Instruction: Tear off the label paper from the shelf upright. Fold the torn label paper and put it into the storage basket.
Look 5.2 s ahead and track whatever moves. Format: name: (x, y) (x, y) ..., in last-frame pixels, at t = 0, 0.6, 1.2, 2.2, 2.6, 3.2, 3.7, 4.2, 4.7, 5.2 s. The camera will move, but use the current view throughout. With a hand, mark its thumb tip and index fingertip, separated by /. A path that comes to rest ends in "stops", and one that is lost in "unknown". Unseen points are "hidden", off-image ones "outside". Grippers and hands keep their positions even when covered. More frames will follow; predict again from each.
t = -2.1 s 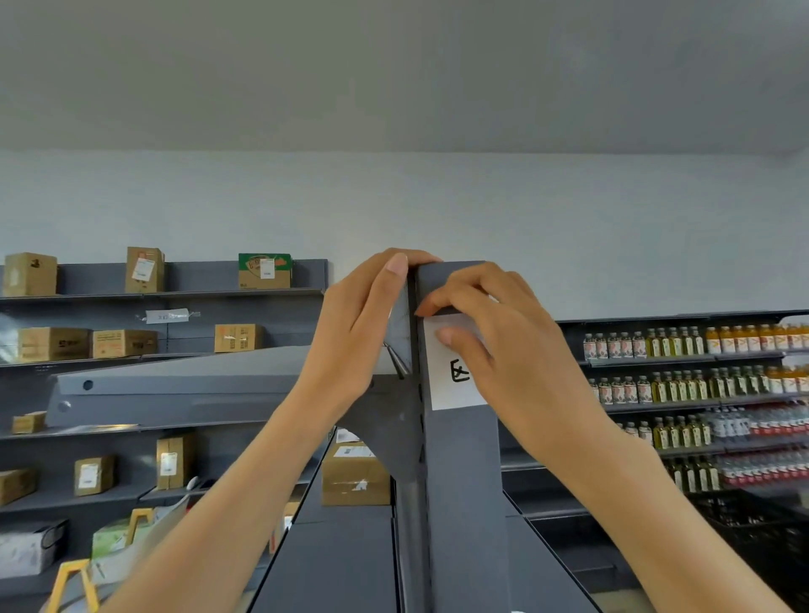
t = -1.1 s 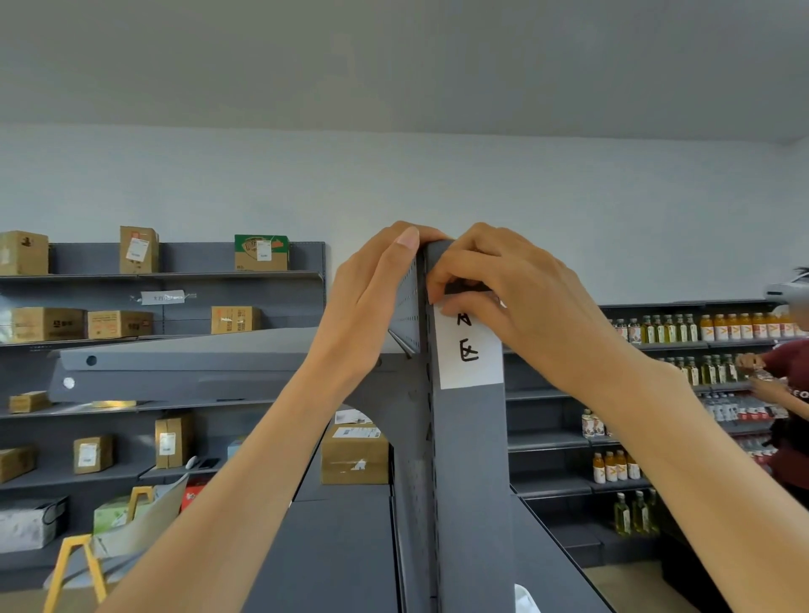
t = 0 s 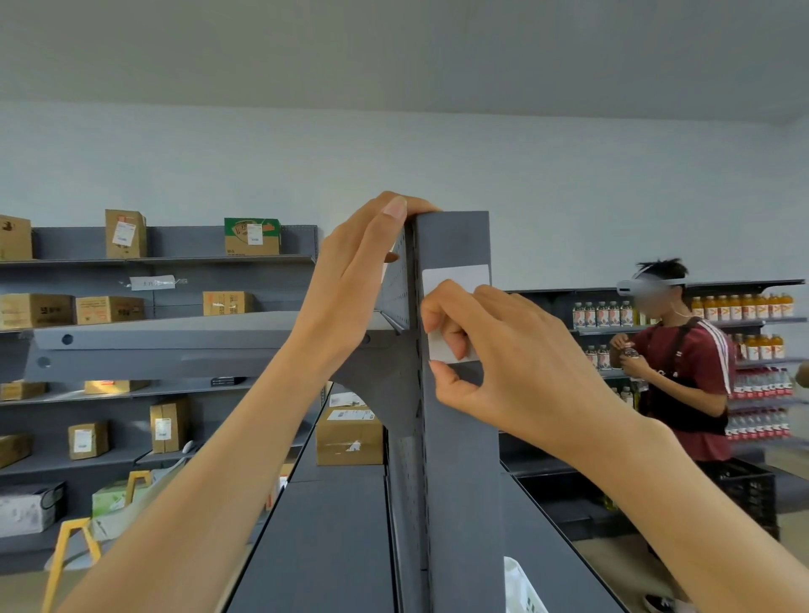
white label marked A: (453, 316) (453, 316) (451, 308) (454, 305) (461, 304) (502, 279) (442, 253) (456, 314) (457, 383) (472, 503)
left hand: (388, 206)/(432, 216) (388, 205)/(434, 213) (389, 206)/(435, 212) (387, 204)/(432, 215) (388, 205)/(434, 212) (403, 213)/(439, 209) (433, 237)/(459, 238) (444, 342)/(453, 286) (431, 386)/(448, 347) (455, 476)/(455, 496)
right hand: (445, 365)/(434, 335) (441, 372)/(442, 352) (447, 352)/(448, 361) (453, 346)/(455, 353) (476, 341)/(476, 339) (511, 325)/(507, 328) (463, 276)/(467, 289) (476, 332)/(466, 282) (476, 387)/(463, 348) (485, 479)/(471, 468)

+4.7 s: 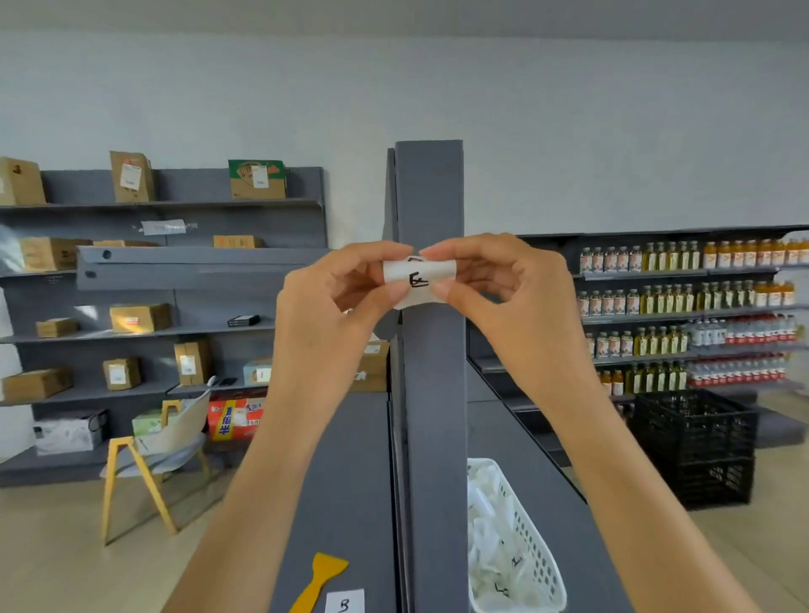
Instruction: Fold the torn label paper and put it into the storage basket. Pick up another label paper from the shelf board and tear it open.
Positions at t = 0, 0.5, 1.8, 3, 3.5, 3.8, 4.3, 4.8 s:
white label marked A: (418, 278) (425, 364) (458, 468) hidden hidden hidden hidden hidden
white label marked B: (345, 604) (345, 604) (345, 604) (345, 604) outside outside outside (310, 586)
left hand: (401, 285)/(412, 250) (417, 351)/(415, 364) (454, 476)/(457, 478) (376, 495)/(395, 512) (351, 600)/(343, 566) (347, 598)/(338, 577) (337, 589)/(331, 580) (330, 548)/(332, 553)
right hand: (438, 286)/(426, 252) (442, 356)/(431, 347) (453, 474)/(454, 462) (402, 528)/(392, 552) (334, 599)/(361, 562) (347, 604)/(367, 571) (340, 597)/(346, 578) (340, 555)/(343, 563)

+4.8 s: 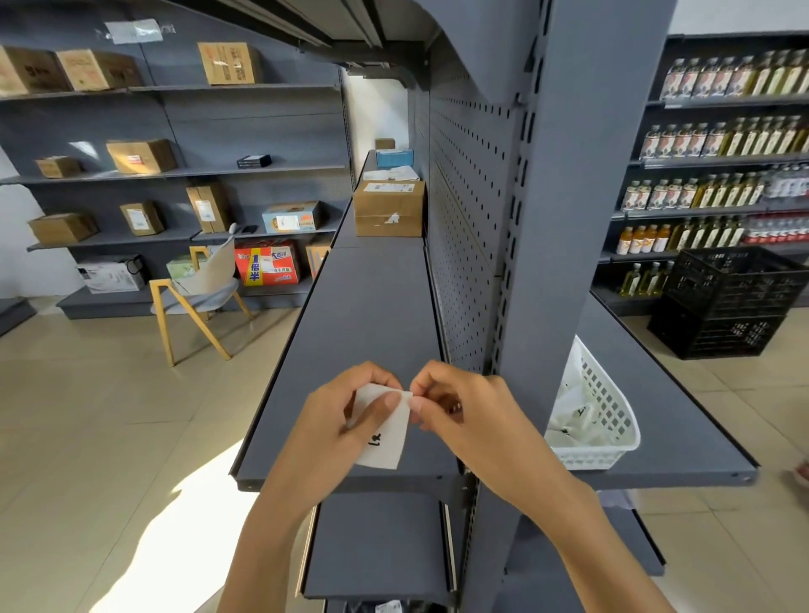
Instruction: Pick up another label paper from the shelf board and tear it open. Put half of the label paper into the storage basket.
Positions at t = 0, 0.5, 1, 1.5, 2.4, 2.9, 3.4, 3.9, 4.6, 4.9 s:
white label marked B: (380, 427) (410, 432) (448, 438) (445, 449) (474, 348) (454, 316) (543, 317) (570, 333) (563, 344) (591, 318)
translucent label backing paper: hidden hidden hidden hidden (509, 361) (570, 333) (657, 358) (603, 395) (596, 413) (596, 413)
left hand: (401, 393)/(403, 398) (424, 399)/(431, 408) (431, 394)/(438, 416) (442, 411)/(444, 426) (434, 322)/(448, 333) (379, 304)/(407, 310) (439, 296)/(475, 314) (465, 309)/(500, 324) (463, 319)/(488, 336) (489, 290)/(509, 310)
right hand: (410, 399)/(415, 407) (438, 401)/(441, 421) (439, 398)/(449, 421) (449, 407)/(448, 431) (525, 347)/(521, 368) (616, 334)/(602, 359) (666, 335)/(656, 355) (597, 358)/(594, 387) (596, 332)/(593, 380) (659, 259)/(664, 322)

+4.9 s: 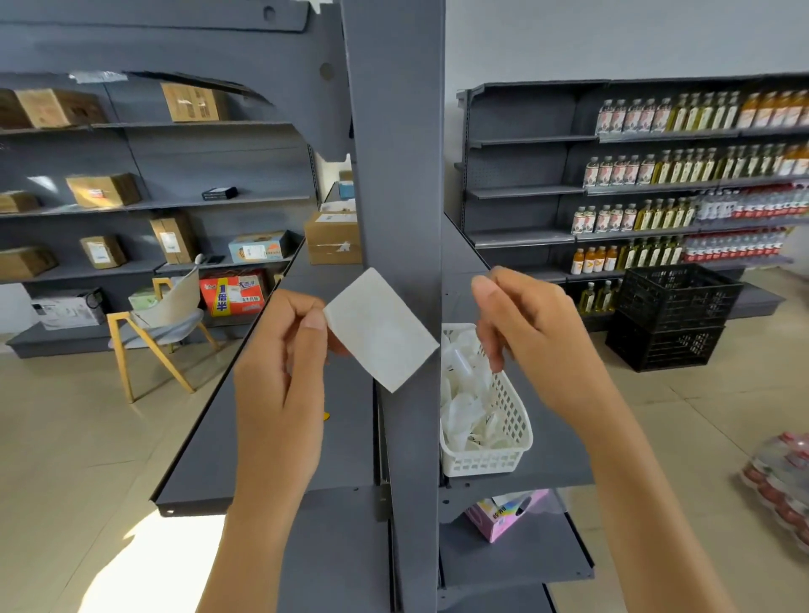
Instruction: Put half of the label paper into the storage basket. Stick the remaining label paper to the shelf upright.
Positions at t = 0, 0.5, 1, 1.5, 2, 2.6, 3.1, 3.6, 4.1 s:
white label marked B: (380, 330) (369, 265) (364, 194) outside outside outside outside outside outside
left hand: (319, 311)/(344, 326) (347, 260)/(382, 253) (329, 132)/(331, 136) outside outside outside outside (414, 29)/outside (387, 4)/outside
right hand: (476, 282)/(488, 332) (362, 309)/(382, 255) (387, 210)/(398, 126) outside outside outside outside (388, 19)/outside outside

